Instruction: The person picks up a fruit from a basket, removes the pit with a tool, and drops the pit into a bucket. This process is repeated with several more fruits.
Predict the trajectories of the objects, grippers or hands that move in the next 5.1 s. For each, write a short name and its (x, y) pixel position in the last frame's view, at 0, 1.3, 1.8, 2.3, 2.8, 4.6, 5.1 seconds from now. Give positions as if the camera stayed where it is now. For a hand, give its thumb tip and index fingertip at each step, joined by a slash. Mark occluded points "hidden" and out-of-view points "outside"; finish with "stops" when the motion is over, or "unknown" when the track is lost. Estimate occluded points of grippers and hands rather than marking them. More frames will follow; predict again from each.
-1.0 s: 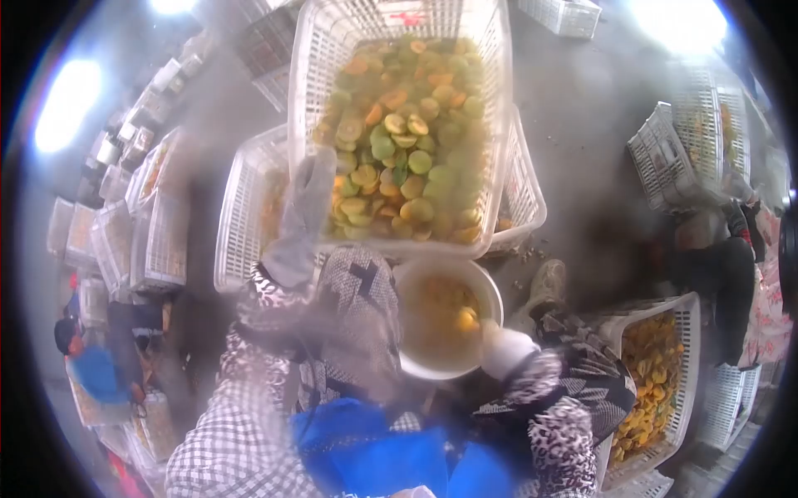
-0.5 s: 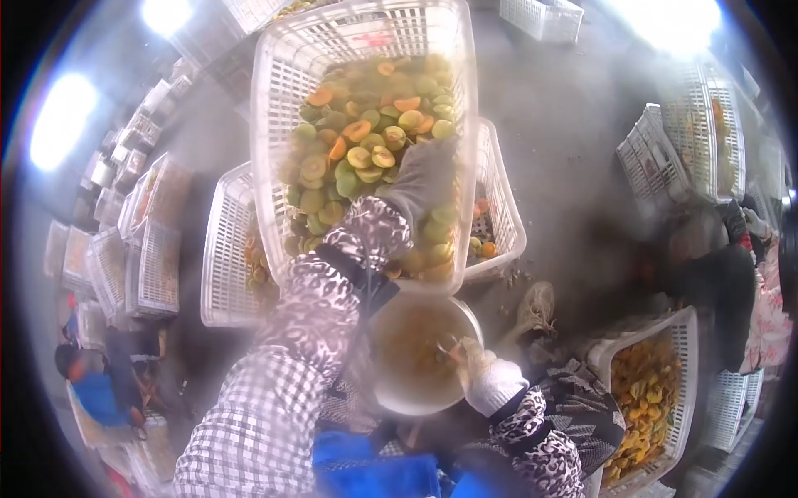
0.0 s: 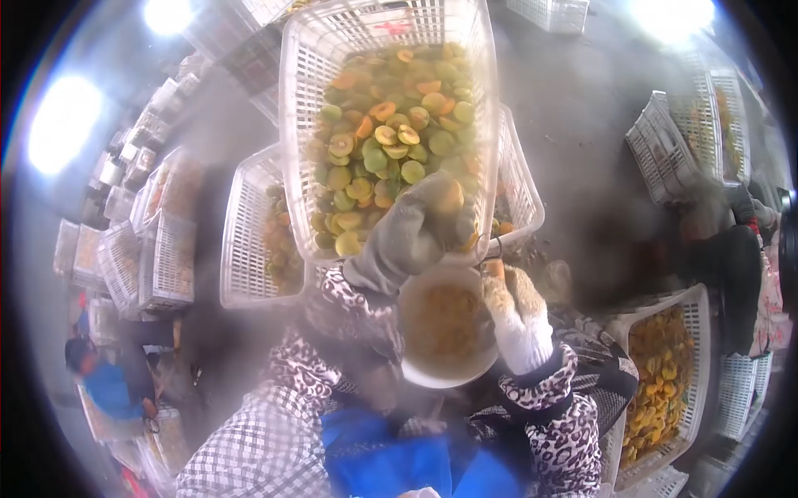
orange-handled metal fruit tool: (494, 261) (461, 263) (464, 272) (462, 280) (461, 279) (468, 283) (467, 284)
yellow-green fruit half: (451, 197) (444, 239) (446, 249) (447, 251) (449, 255) (471, 266) (475, 270)
left hand: (444, 184)/(463, 193) (473, 228)/(460, 219) (465, 224)/(457, 212) (434, 189)/(463, 235) (443, 196)/(467, 241) (473, 217)/(489, 251) (479, 224)/(490, 251)
right hand: (487, 295)/(487, 274) (461, 283)/(467, 269) (460, 295)/(460, 286) (451, 298)/(463, 289) (459, 304)/(452, 287) (476, 300)/(458, 288) (453, 301)/(445, 304)

